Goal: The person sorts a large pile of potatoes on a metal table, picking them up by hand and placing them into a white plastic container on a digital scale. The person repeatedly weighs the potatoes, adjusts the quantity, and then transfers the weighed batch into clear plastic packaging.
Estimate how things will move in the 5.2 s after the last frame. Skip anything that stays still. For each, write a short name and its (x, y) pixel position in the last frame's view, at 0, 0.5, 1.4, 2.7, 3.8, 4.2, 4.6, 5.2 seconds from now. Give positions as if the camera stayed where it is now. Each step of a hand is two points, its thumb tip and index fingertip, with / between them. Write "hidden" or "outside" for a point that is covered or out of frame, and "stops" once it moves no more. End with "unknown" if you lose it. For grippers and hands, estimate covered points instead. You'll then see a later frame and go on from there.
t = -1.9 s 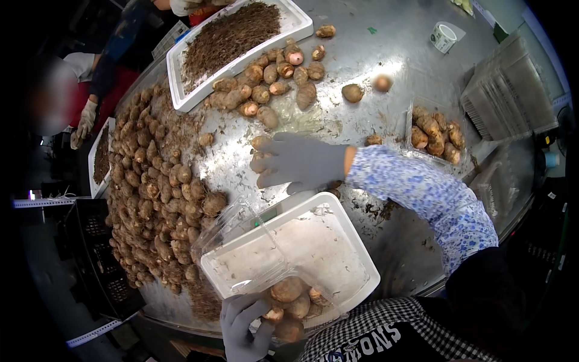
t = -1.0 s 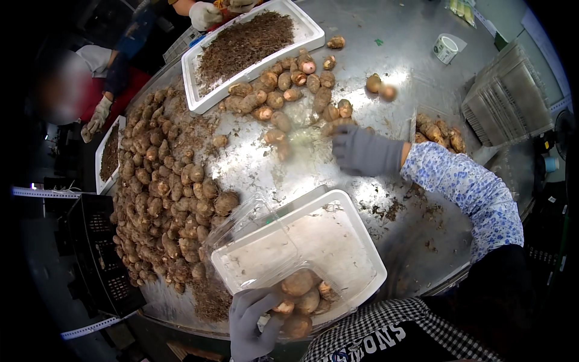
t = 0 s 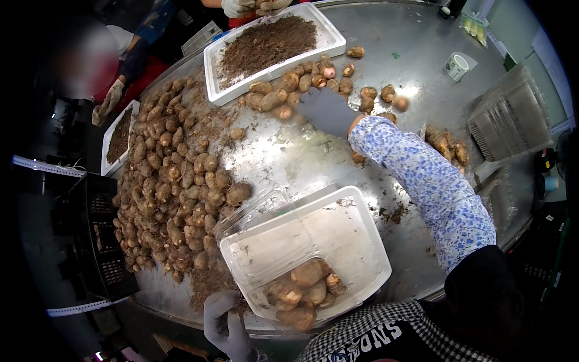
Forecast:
small oblong taro: hidden hidden (255, 332) hidden (241, 327) (238, 327) (232, 334) (230, 341)
round taro: (282, 112) (320, 141) (301, 296) (310, 272) stops
left hand: (234, 310)/(231, 299) (234, 314)/(232, 306) (258, 337)/(244, 325) outside (239, 320)/(237, 317) (216, 315)/(225, 317) (211, 323)/(217, 323) (204, 330)/(206, 325)
right hand: (310, 115)/(304, 109) (324, 138)/(315, 141) (319, 289)/(320, 285) (356, 353)/(349, 341) (335, 299)/(329, 283) (371, 157)/(363, 147) (341, 159)/(341, 144) (405, 146)/(385, 135)

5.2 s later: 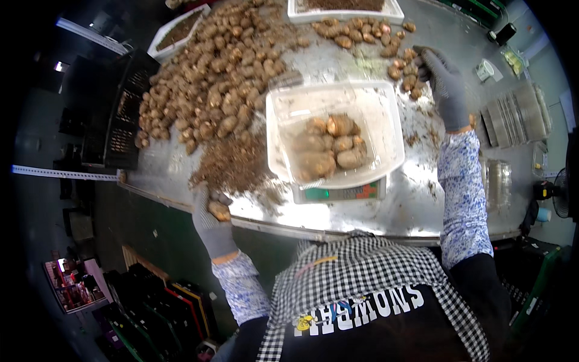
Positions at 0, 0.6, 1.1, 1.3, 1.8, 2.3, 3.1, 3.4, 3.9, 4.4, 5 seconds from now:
clear plastic clamshell box: (329, 147) (329, 147) (342, 131) (339, 132) (336, 131) (332, 126) (471, 233) (479, 277) (446, 249) hidden hidden
small oblong taro: (219, 211) (260, 201) (275, 155) (256, 161) (285, 191) (277, 179) (425, 263) (438, 258) (414, 257) (391, 248) (283, 220)
left hand: (199, 188)/(204, 185) (260, 170)/(263, 162) (283, 126)/(286, 119) (259, 132)/(256, 119) (294, 163)/(294, 159) (285, 154)/(289, 158) (431, 272)/(435, 268) (455, 246)/(452, 246) (429, 237)/(427, 236) (404, 226)/(405, 225) (290, 194)/(294, 185)
right hand: (428, 54)/(417, 49) (405, 66)/(395, 68) (392, 45)/(359, 48) (383, 126)/(369, 120) (382, 159)/(380, 163) (376, 140)/(370, 151) (476, 264)/(474, 241) (481, 287)/(482, 281) (433, 264)/(441, 256) (489, 209)/(494, 197) (442, 129)/(439, 124)

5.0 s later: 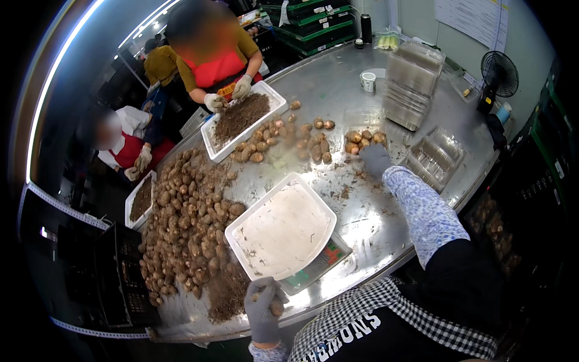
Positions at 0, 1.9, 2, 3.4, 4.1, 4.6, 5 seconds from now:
clear plastic clamshell box: (365, 142) (285, 231) stops
small oblong taro: (276, 308) hidden hidden (234, 286) (215, 295) (213, 315) (217, 318)
large oval taro: hidden hidden hidden (271, 154) (197, 265) (200, 288) (208, 294)
left hand: (270, 289)/(271, 282) (214, 267)/(211, 258) (212, 271)/(210, 262) (220, 271)/(219, 265) (191, 279)/(188, 266) (189, 303)/(190, 288) (193, 310)/(189, 289)
right hand: (369, 161)/(365, 158) (357, 160)/(351, 158) (358, 161)/(352, 158) (271, 143)/(272, 156) (189, 251)/(185, 249) (185, 276)/(188, 270) (192, 289)/(200, 282)

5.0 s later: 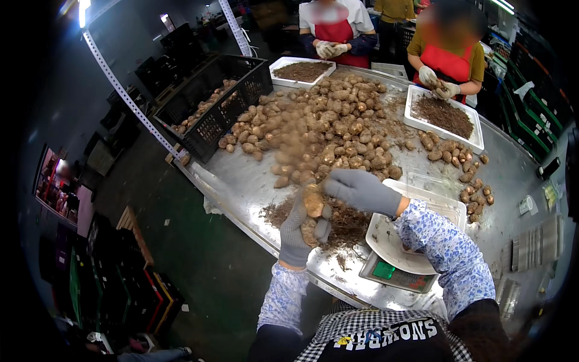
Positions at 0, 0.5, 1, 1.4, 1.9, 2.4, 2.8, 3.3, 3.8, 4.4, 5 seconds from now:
small oblong taro: (309, 233) (305, 234) (309, 245) (317, 256) (305, 247) (319, 286) (362, 304) (328, 279) (300, 256) hidden hidden
large oval taro: (313, 202) (306, 201) (314, 211) (327, 226) (328, 231) (325, 258) (375, 281) (424, 211) (424, 211) hidden hidden
left hand: (300, 206)/(316, 184) (286, 200)/(311, 190) (295, 211)/(316, 199) (324, 234)/(325, 215) (329, 244)/(319, 225) (323, 261)/(332, 250) (383, 282)/(382, 273) (396, 202)/(393, 194) (297, 235)/(296, 230) (425, 222)/(426, 207) (394, 220)/(391, 207)
right hand: (327, 190)/(332, 191) (334, 194)/(333, 189) (334, 197)/(330, 186) (326, 197)/(333, 192) (338, 201)/(349, 199) (345, 304)/(344, 294) (386, 297)/(393, 276) (439, 287)/(437, 281) (477, 265)/(470, 263) (474, 222)/(467, 218) (455, 232)/(453, 219)

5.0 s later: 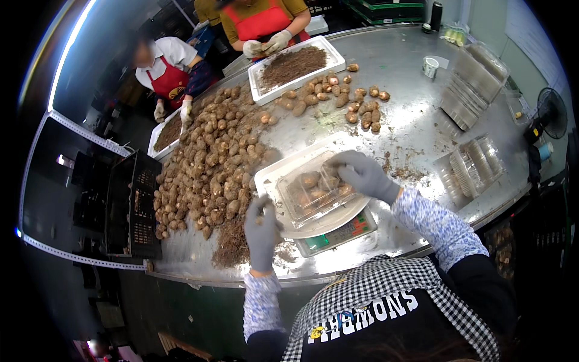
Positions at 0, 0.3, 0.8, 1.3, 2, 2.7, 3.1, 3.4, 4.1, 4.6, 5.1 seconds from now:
clear plastic clamshell box: (316, 188) (316, 188) (317, 185) (454, 156) (491, 130) (502, 131) stops
clear plastic clamshell box: (466, 172) (466, 172) (466, 172) (466, 172) (466, 172) (466, 172) (466, 172) (466, 172) (466, 172) (463, 172) (452, 170)
small oblong taro: hidden hidden (288, 240) (420, 207) (381, 227) (364, 233) (310, 238) (327, 196) (357, 210) (435, 204) (429, 201)
long large taro: hidden hidden hidden hidden hidden hidden (361, 129) (375, 120) (388, 122) stops
left hand: (272, 207)/(267, 197) (293, 227)/(289, 212) (288, 218)/(294, 222) (437, 208)/(437, 205) (386, 199)/(387, 197) (363, 203)/(364, 200) (305, 217)/(304, 212) (328, 174)/(327, 170) (364, 186)/(366, 183) (443, 186)/(443, 184) (435, 182)/(434, 181)
right hand: (340, 168)/(329, 159) (352, 185)/(351, 174) (349, 179)/(346, 192) (463, 179)/(452, 157) (498, 134)/(502, 137) (395, 124)/(391, 120) (366, 115)/(367, 111) (385, 114)/(380, 122) (451, 162)/(455, 160) (454, 174)/(454, 178) (443, 175)/(445, 180)

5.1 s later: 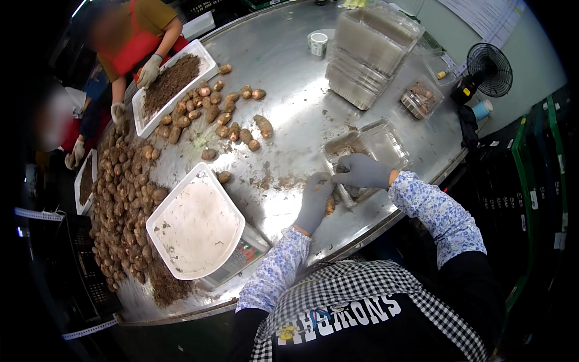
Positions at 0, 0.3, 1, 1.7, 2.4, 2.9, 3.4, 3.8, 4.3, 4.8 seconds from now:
clear plastic clamshell box: (355, 163) (354, 166) (360, 164) (271, 187) (197, 235) (195, 234) (191, 228) (190, 231) (159, 249) (159, 249)
small oblong taro: (329, 205) (329, 205) (328, 205) (254, 238) (179, 299) (148, 287) (160, 277) (171, 268) (189, 253) (189, 253)
long large taro: (263, 126) (263, 126) (263, 126) (263, 126) (263, 126) (263, 126) (257, 125) (197, 173) (159, 222) (180, 231)
left hand: (332, 182)/(333, 180) (331, 182)/(332, 181) (335, 175)/(336, 180) (236, 206)/(224, 185) (158, 281)/(159, 271) (131, 274)/(127, 266) (191, 248)/(188, 227) (203, 249)/(195, 230) (158, 229)/(160, 233) (112, 273)/(98, 276)
right hand: (338, 176)/(344, 178) (336, 174)/(339, 173) (341, 171)/(340, 172) (289, 212)/(287, 210) (211, 259)/(201, 251) (275, 118)/(279, 108) (265, 124)/(258, 126) (202, 159)/(192, 171) (170, 232)/(158, 209) (191, 241)/(173, 224)

